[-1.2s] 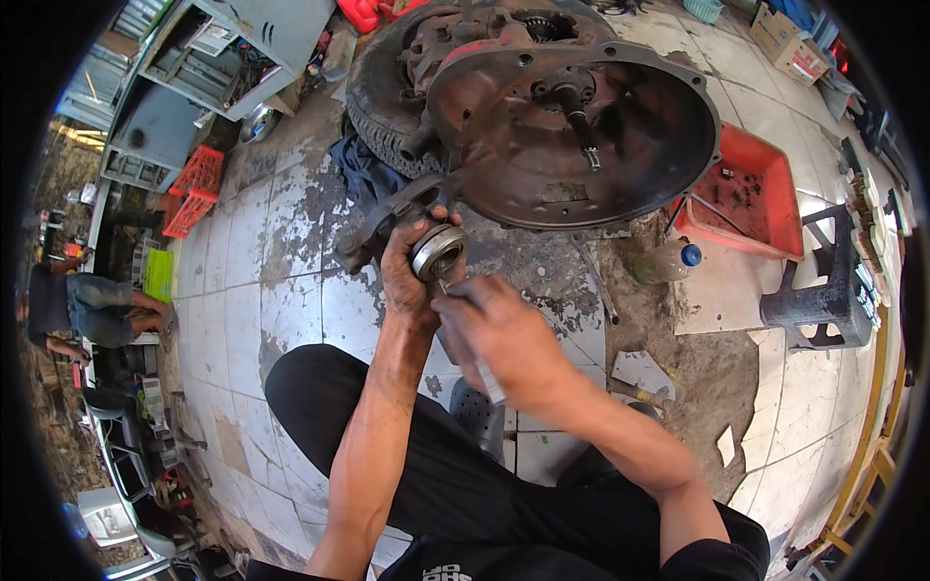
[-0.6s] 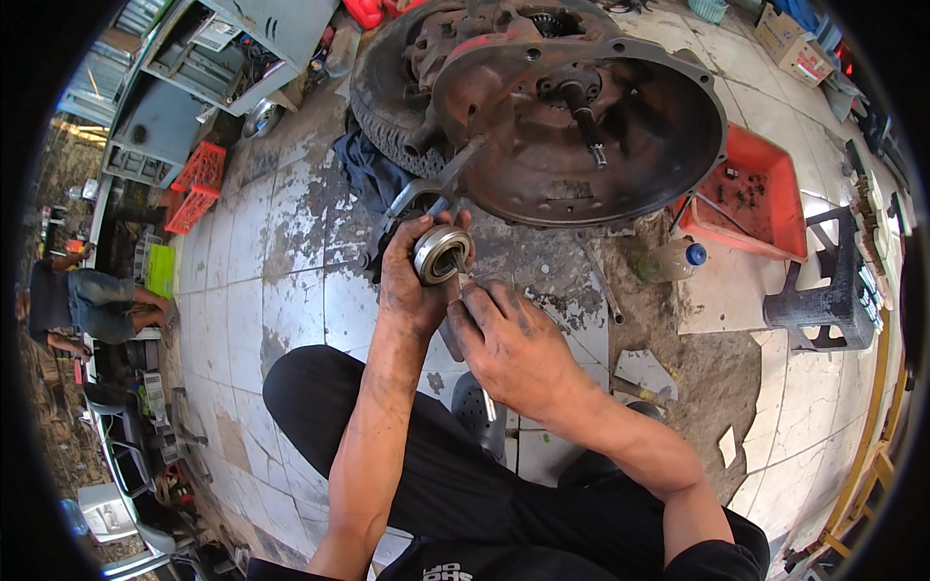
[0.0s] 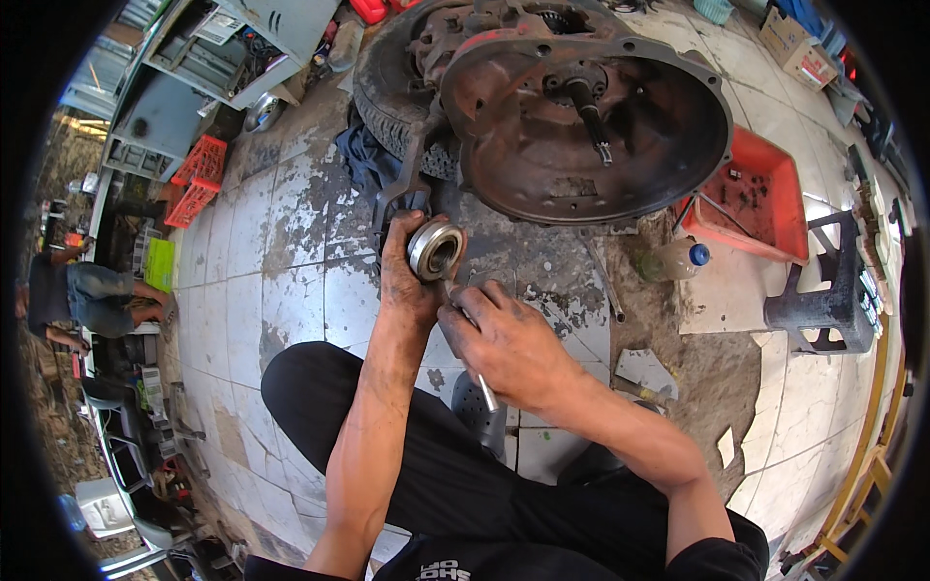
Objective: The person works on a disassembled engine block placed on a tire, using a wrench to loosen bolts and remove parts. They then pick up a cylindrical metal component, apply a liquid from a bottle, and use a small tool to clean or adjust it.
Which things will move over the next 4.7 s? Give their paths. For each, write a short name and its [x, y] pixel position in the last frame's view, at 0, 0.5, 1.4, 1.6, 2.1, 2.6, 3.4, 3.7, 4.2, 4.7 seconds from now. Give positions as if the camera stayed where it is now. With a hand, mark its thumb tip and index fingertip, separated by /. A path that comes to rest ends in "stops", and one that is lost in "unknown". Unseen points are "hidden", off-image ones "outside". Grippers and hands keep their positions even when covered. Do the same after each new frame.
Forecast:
clutch release bearing with fork: [429, 238] [426, 238] [426, 239] [424, 240] [419, 239] [419, 239] [421, 243] [418, 248] [408, 244] [407, 250]
slim metal scraper tool: [471, 353] [512, 310] [494, 346] [501, 330] [519, 261] [517, 269] [489, 315] [513, 322] [499, 346] [482, 369]
left hand: [412, 213]/[433, 217] [412, 212]/[443, 206] [403, 216]/[443, 195] [404, 217]/[444, 196] [392, 217]/[444, 198] [389, 214]/[440, 195] [397, 217]/[441, 208] [388, 212]/[431, 208] [382, 212]/[421, 201] [370, 221]/[419, 202]
right hand: [479, 340]/[462, 304] [485, 330]/[463, 289] [481, 333]/[456, 294] [490, 328]/[467, 289] [482, 268]/[468, 257] [475, 285]/[464, 277] [462, 299]/[455, 286] [489, 318]/[474, 291] [485, 337]/[467, 305] [471, 378]/[446, 328]

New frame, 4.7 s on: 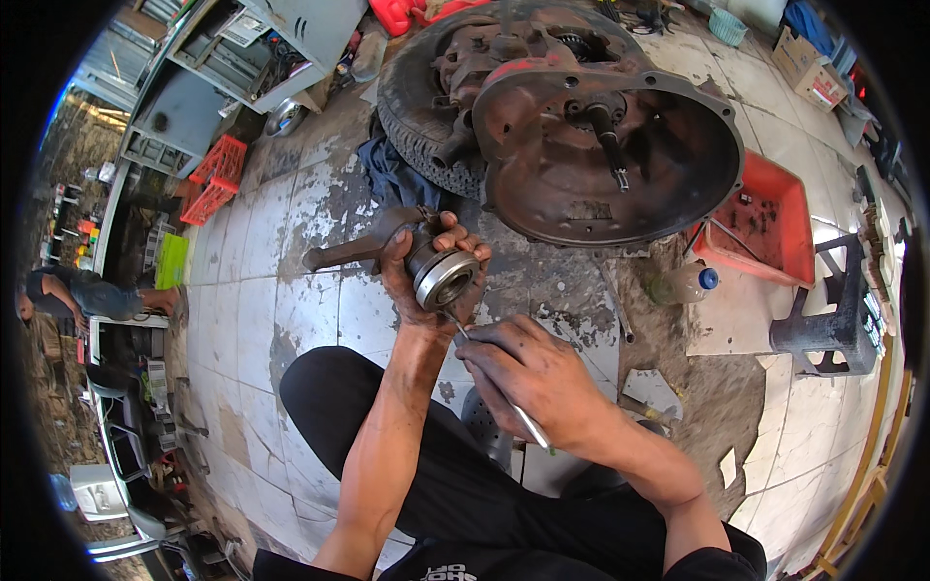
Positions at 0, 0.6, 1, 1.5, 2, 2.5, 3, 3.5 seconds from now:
clutch release bearing with fork: [433, 266] [438, 266] [441, 262] [436, 259] [446, 258] [452, 257] stops
slim metal scraper tool: [500, 383] [495, 387] [501, 385] [567, 340] [565, 295] [561, 317] [528, 340] [588, 307]
left hand: [399, 235]/[447, 220] [403, 237]/[448, 221] [408, 232]/[449, 219] [409, 225]/[448, 221] [423, 225]/[460, 226] [427, 224]/[451, 227] [428, 229]/[452, 231] [458, 227]/[471, 236]
right hand: [489, 391]/[468, 342] [493, 374]/[481, 330] [484, 378]/[469, 349] [527, 327]/[520, 311] [530, 293]/[520, 283] [530, 307]/[527, 291] [511, 343]/[496, 310] [554, 290]/[549, 276]

